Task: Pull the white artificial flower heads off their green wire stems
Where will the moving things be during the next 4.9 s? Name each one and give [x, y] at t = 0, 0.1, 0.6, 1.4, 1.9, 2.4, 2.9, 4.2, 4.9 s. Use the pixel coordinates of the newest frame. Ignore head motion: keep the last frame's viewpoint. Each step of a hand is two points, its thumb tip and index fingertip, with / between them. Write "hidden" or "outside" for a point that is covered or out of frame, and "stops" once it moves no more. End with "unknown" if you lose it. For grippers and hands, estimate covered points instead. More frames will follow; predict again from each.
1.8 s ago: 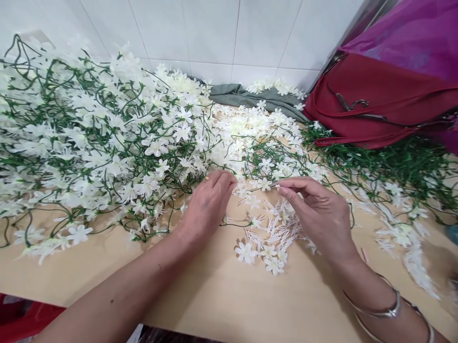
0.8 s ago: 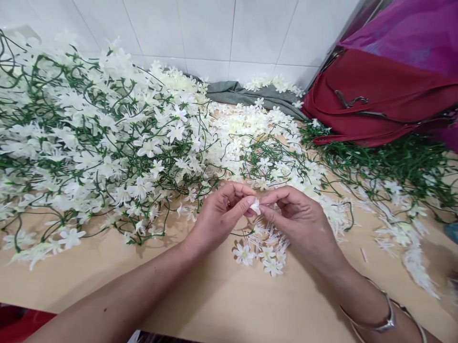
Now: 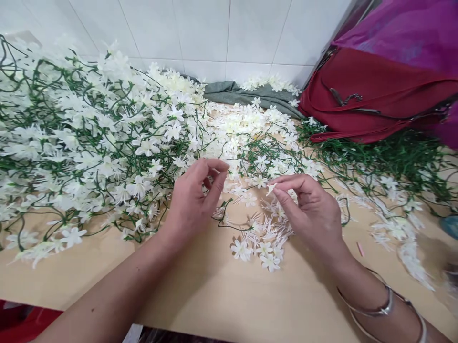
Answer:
green wire stem with white flower: [233, 226] [233, 226] [230, 226] [220, 225] [230, 215] [216, 232] [235, 236] [242, 227] [242, 226]
white flower head: [271, 189] [271, 189] [265, 193] [272, 184] [274, 185] [272, 192] [268, 200] [262, 192] [261, 193]
left hand: [225, 176]/[228, 172] [228, 182]/[232, 183] [228, 198]/[225, 205] [243, 187]/[245, 187] [243, 187]/[241, 191] [250, 214]/[249, 221] [262, 208]/[262, 212] [255, 199]/[250, 202] [255, 199]/[251, 202]
right hand: [277, 188]/[277, 192] [275, 189]/[277, 192] [268, 192]/[275, 195] [273, 183]/[282, 186] [273, 183]/[285, 185] unknown

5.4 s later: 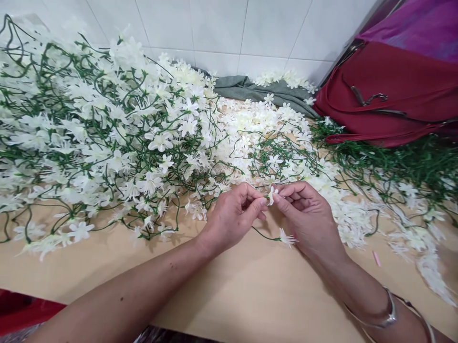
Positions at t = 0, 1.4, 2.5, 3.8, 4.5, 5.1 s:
green wire stem with white flower: [259, 232] [257, 232] [228, 183] [179, 263] [161, 258] [213, 91]
left hand: [267, 201]/[261, 206] [265, 201]/[262, 204] [241, 174]/[248, 181] [265, 203]/[271, 196] [242, 165]/[243, 166] [214, 50]/[237, 23]
right hand: [273, 194]/[282, 197] [272, 197]/[273, 199] [294, 182]/[279, 187] [276, 196]/[276, 194] [274, 202]/[276, 203] [271, 212]/[271, 219]

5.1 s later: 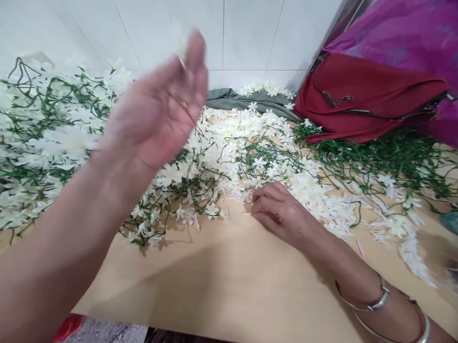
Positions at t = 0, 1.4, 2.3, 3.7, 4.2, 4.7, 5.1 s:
green wire stem with white flower: [188, 110] [141, 98] hidden hidden hidden hidden hidden
white flower head: hidden hidden hidden [270, 217] [270, 212] [271, 208] [267, 205]
left hand: [183, 80]/[200, 59] outside [307, 175]/[302, 180] [272, 217]/[274, 223] [268, 213]/[266, 211] [265, 208]/[264, 213] [265, 201]/[260, 201]
right hand: [254, 210]/[255, 217] [255, 216]/[260, 222] [324, 154]/[337, 165] [278, 222]/[282, 233] [278, 216]/[284, 226] [276, 215]/[275, 227] [276, 217]/[286, 230]

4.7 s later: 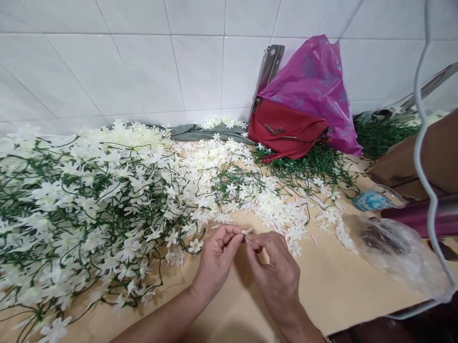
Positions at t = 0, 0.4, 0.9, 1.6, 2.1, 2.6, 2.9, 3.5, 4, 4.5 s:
left hand: [243, 234]/[243, 237] [241, 229]/[238, 227] [243, 232]/[241, 233] [238, 229]/[240, 228] [238, 235]/[240, 231] [238, 235]/[242, 234] [237, 233]/[241, 232] [238, 233]/[243, 232] [239, 234]/[244, 232] [236, 230]/[241, 223]
right hand: [252, 238]/[252, 251] [252, 239]/[260, 250] [251, 236]/[257, 246] [246, 229]/[250, 231] [250, 233]/[245, 229] [252, 235]/[249, 236] [246, 233]/[247, 235] [248, 230]/[246, 226] [249, 230]/[249, 232] [251, 229]/[253, 233]

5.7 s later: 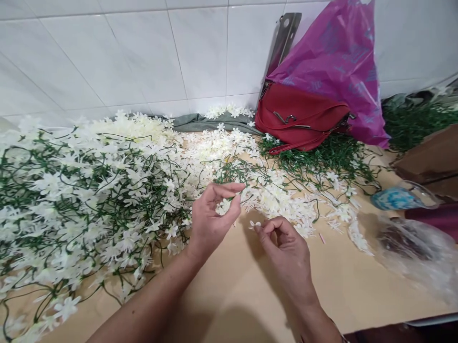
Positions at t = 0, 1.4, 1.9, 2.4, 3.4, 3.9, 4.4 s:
white flower head: [255, 226] [250, 237] [248, 239] [244, 234] stops
green wire stem: [242, 187] [244, 236] [241, 235] [238, 235] hidden hidden hidden
left hand: [239, 197]/[236, 199] [240, 238]/[246, 233] [240, 239]/[245, 238] [237, 236]/[242, 235] [236, 237]/[239, 239] [237, 237]/[240, 240] [237, 236]/[241, 235]
right hand: [258, 227]/[266, 236] [249, 235]/[259, 237] [247, 236]/[258, 238] [243, 234]/[251, 235] [241, 230]/[246, 235] [240, 234]/[245, 239] [246, 229]/[247, 228]

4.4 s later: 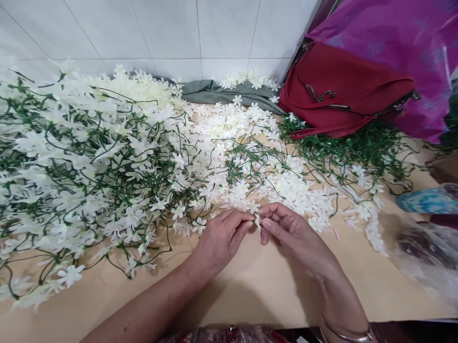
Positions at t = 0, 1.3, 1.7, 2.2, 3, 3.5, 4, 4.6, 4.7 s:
white flower head: [258, 220] [219, 240] [204, 233] [215, 241] [206, 235] [206, 239] [211, 244] [219, 249] [218, 251]
green wire stem: hidden [225, 225] [212, 221] [224, 230] [214, 224] [214, 227] [219, 230] [222, 234] [222, 235]
white flower head: hidden hidden [240, 190] [253, 212] [240, 194] [239, 205] [245, 205] [248, 207] [248, 206]
left hand: [250, 223]/[254, 223] [244, 214]/[246, 209] [230, 204]/[233, 199] [246, 217]/[249, 207] [232, 205]/[233, 207] [236, 208]/[238, 209] [238, 212]/[242, 206] [240, 213]/[244, 211] [240, 214]/[243, 214]
right hand: [264, 218]/[261, 216] [257, 218]/[252, 222] [261, 211]/[257, 212] [264, 215]/[263, 219] [268, 203]/[263, 203] [249, 208]/[245, 210] [251, 209]/[250, 212] [253, 212]/[253, 216] [255, 214]/[253, 218]

